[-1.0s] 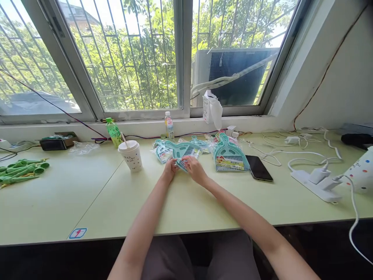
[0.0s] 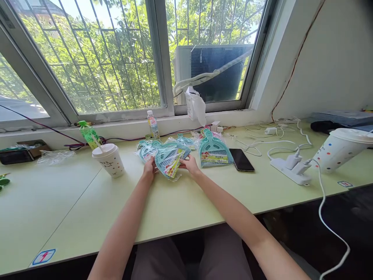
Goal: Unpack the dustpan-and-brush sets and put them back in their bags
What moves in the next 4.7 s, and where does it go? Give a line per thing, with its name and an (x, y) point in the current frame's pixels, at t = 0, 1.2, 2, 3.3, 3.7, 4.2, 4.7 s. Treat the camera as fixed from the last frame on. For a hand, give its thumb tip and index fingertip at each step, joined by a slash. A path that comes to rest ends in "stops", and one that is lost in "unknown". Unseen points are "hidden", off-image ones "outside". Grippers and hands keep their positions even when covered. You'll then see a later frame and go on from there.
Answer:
teal dustpan-and-brush set: (167, 159) (171, 157) (171, 158) (175, 165) (179, 167) (179, 165) (161, 153)
colorful paper label card: (174, 165) (179, 160) (181, 183) (181, 183) (181, 183) (181, 183) (178, 178)
clear plastic bag: (163, 160) (134, 155) stops
right hand: (178, 159)/(182, 156) (182, 156)/(183, 153) (175, 159)/(176, 151) (179, 154)/(177, 156) (178, 154)/(180, 153) (184, 149)/(182, 150) (175, 172)/(171, 167)

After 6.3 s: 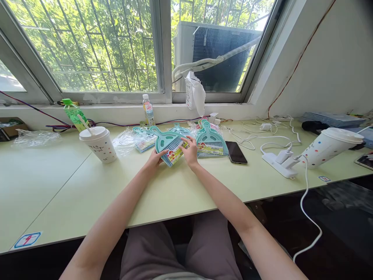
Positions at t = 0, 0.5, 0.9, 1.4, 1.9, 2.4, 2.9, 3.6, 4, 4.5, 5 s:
colorful paper label card: (177, 152) (177, 153) (171, 145) (177, 146) (176, 148) (177, 148) (178, 149) (178, 149) (172, 151) (175, 146) (179, 142)
clear plastic bag: (125, 140) (125, 140) (125, 140) (125, 140) (131, 140) (142, 146) (141, 143) (129, 140) (134, 133) (140, 130) (142, 120)
left hand: (170, 150)/(167, 146) (171, 155)/(168, 147) (165, 149)/(162, 142) (159, 142)/(163, 144) (137, 149)/(142, 145) (138, 148)/(144, 150) (150, 153)/(152, 147) (132, 148)/(137, 141) (141, 145)/(143, 135) (152, 144)/(152, 133) (136, 136)/(118, 135)
right hand: (180, 146)/(180, 138) (179, 145)/(182, 138) (180, 141)/(182, 137) (177, 147)/(179, 144) (177, 149)/(178, 145) (177, 149)/(179, 145) (179, 149)/(181, 146) (179, 149)/(179, 145) (174, 151)/(175, 147) (176, 147)/(178, 143) (180, 144)/(181, 140)

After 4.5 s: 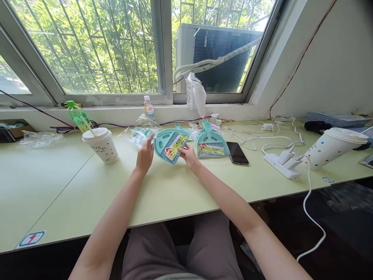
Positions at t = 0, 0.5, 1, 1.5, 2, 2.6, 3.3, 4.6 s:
teal dustpan-and-brush set: (169, 145) (173, 139) (168, 144) (170, 143) (170, 142) (170, 142) (172, 139) (174, 138)
clear plastic bag: (142, 131) (144, 121) (144, 125) (155, 135) (163, 136) (166, 137) (170, 138) (174, 139)
left hand: (153, 145)/(153, 133) (137, 137)/(119, 136) (128, 138)/(137, 133) (161, 145)/(162, 144) (167, 148)/(169, 146) (163, 145)/(164, 142) (169, 147)/(164, 141) (174, 149)/(170, 146)

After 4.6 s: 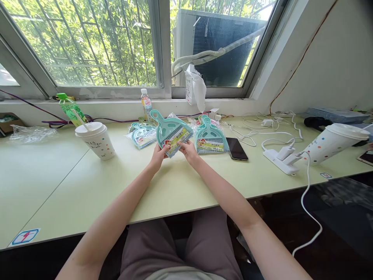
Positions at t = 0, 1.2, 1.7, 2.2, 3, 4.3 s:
teal dustpan-and-brush set: (172, 134) (164, 136) (162, 138) (165, 139) (169, 134) (211, 141)
colorful paper label card: (177, 141) (169, 142) (164, 143) (167, 145) (170, 141) (211, 150)
clear plastic bag: (172, 135) (165, 138) (162, 139) (165, 140) (169, 134) (211, 141)
left hand: (172, 145)/(168, 142) (162, 144)/(158, 137) (153, 145)/(155, 141) (158, 149)/(161, 147) (156, 142)/(159, 136) (175, 150)/(180, 152)
right hand: (177, 142)/(181, 139) (178, 141)/(177, 142) (178, 139)/(176, 139) (181, 138)/(178, 136) (183, 139)/(184, 133) (225, 150)/(228, 145)

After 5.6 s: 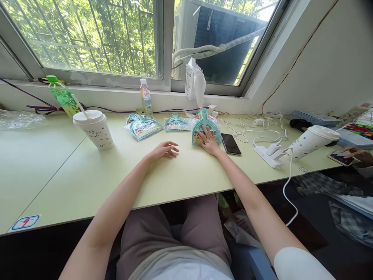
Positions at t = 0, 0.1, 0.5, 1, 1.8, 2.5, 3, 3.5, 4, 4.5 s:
bagged teal dustpan-and-brush set: (144, 127) (144, 127) (144, 127) (145, 127) (144, 129) (166, 127) (167, 125) (174, 128) (175, 131) (174, 134)
left hand: (176, 147)/(178, 147) (167, 143)/(170, 142) (135, 139)/(125, 132) (139, 138)/(132, 136) (137, 138)/(135, 137) (154, 144)/(156, 136) (161, 140)/(160, 132) (168, 144)/(167, 138) (153, 129)/(159, 134) (149, 131)/(152, 132)
right hand: (198, 142)/(197, 132) (199, 141)/(198, 130) (200, 136)/(201, 125) (200, 137)/(204, 124) (204, 131)/(203, 124) (201, 132)/(199, 124) (174, 144)/(171, 144) (180, 134)/(182, 135) (180, 135)/(184, 132) (180, 137)/(182, 131)

